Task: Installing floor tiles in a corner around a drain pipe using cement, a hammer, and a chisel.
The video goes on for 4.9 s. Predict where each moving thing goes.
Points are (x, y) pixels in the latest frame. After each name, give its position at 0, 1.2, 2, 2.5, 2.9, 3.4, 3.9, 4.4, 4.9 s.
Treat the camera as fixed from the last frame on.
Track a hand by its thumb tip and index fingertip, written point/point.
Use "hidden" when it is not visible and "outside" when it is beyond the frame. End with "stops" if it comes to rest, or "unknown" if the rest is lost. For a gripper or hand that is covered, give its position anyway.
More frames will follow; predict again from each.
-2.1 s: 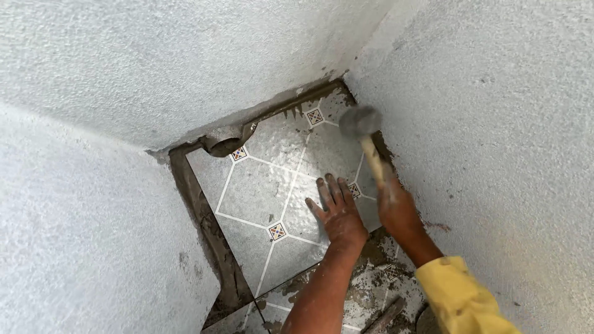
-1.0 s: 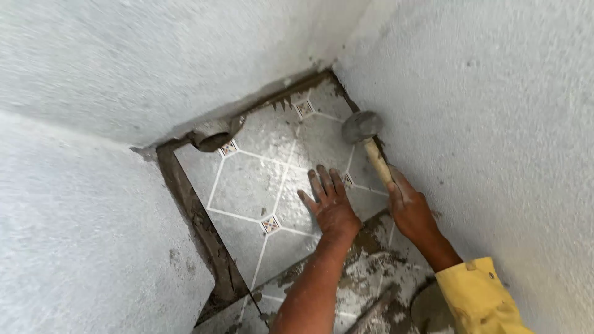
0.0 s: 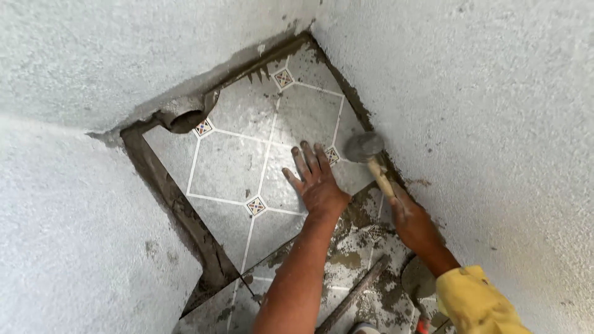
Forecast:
rubber mallet with wooden handle: (373, 164) (379, 161) (354, 137) (328, 97) (307, 84) (305, 93) (280, 93) (290, 105) (338, 80)
left hand: (351, 202)/(313, 148) (338, 204)/(316, 147) (337, 203)/(317, 147) (338, 201)/(319, 145) (341, 197)/(319, 144) (338, 197)/(319, 142) (339, 195)/(320, 138) (337, 192)/(319, 138) (341, 199)/(320, 143)
right hand: (396, 197)/(396, 182) (394, 199)/(394, 185) (375, 170)/(375, 155) (349, 135)/(349, 119) (328, 118)/(330, 100) (332, 122)/(333, 104) (308, 126)/(305, 109) (318, 131)/(316, 114) (357, 120)/(356, 105)

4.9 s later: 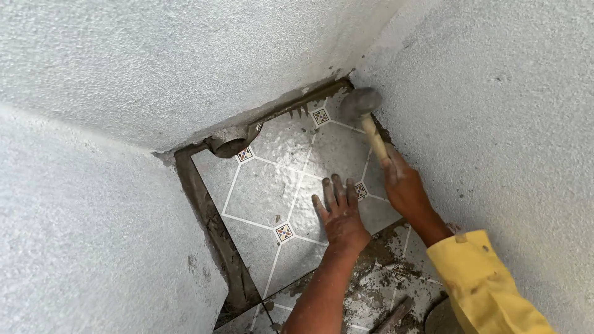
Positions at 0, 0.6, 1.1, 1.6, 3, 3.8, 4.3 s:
rubber mallet with wooden handle: (368, 124) (383, 162) (396, 195) (397, 212) (393, 215) (389, 204) (378, 201)
left hand: (363, 236)/(346, 180) (361, 237)/(344, 180) (362, 237)/(344, 181) (363, 240)/(344, 181) (363, 243)/(345, 184) (331, 258)/(332, 189) (317, 266)/(323, 197)
right hand: (385, 162)/(383, 148) (401, 196)/(399, 182) (416, 230)/(415, 216) (418, 250)/(416, 237) (416, 249)/(415, 235) (406, 243)/(406, 226) (397, 241)/(397, 224)

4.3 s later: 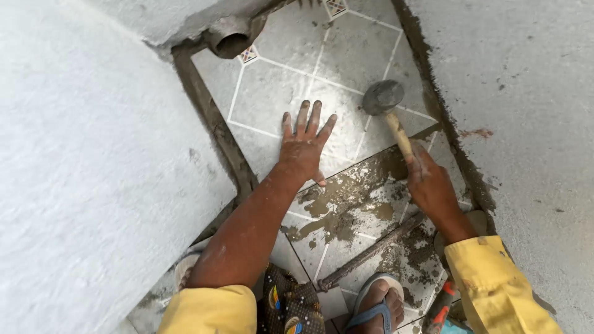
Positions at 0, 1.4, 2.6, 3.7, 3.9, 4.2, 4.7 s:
rubber mallet with wooden handle: (393, 120) (415, 124) (364, 29) (398, 52) (406, 73) (414, 109) (440, 135)
left hand: (323, 186)/(332, 114) (398, 156)/(361, 99) (402, 149)/(365, 95) (400, 150)/(365, 94) (399, 152)/(363, 95) (396, 150)/(360, 95) (396, 153)/(373, 88)
right hand: (409, 161)/(410, 145) (432, 161)/(432, 146) (387, 62)/(389, 48) (420, 84)/(419, 70) (427, 107)/(429, 97) (431, 144)/(428, 134) (449, 177)/(443, 165)

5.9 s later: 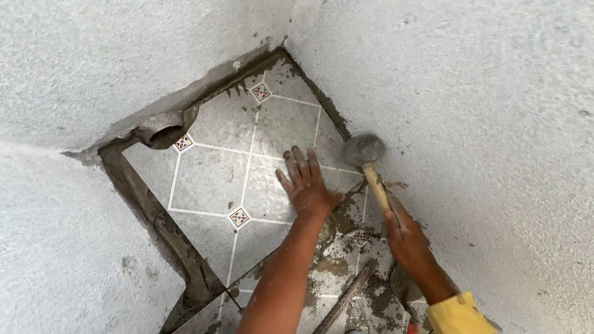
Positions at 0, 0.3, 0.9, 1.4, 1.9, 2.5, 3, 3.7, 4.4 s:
rubber mallet with wooden handle: (370, 173) (372, 178) (368, 183) (366, 183) (367, 182) (358, 166) (342, 135) (313, 113) (336, 128)
right hand: (387, 210)/(386, 193) (388, 212)/(386, 197) (392, 218)/(393, 204) (388, 219)/(391, 199) (386, 220)/(388, 198) (378, 202)/(383, 185) (364, 176)/(366, 153) (342, 137)/(346, 104) (355, 166)/(357, 141)

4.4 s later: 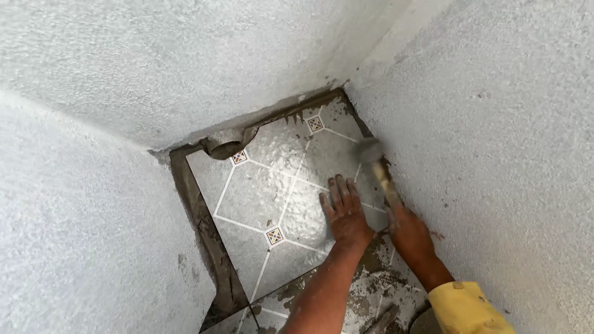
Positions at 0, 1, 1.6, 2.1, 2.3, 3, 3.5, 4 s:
rubber mallet with wooden handle: (379, 170) (391, 211) (378, 191) (361, 131) (351, 129) (347, 115) (327, 137) (361, 163)
left hand: (377, 232)/(346, 180) (371, 234)/(345, 179) (368, 232)/(347, 177) (373, 229)/(346, 176) (373, 228)/(347, 174) (371, 225)/(349, 172) (374, 221)/(350, 167) (333, 226)/(322, 182)
right hand: (392, 208)/(397, 185) (403, 253)/(406, 233) (394, 230)/(397, 206) (377, 172)/(380, 152) (367, 168)/(368, 142) (361, 164)/(360, 139) (350, 171)/(346, 145) (381, 210)/(382, 176)

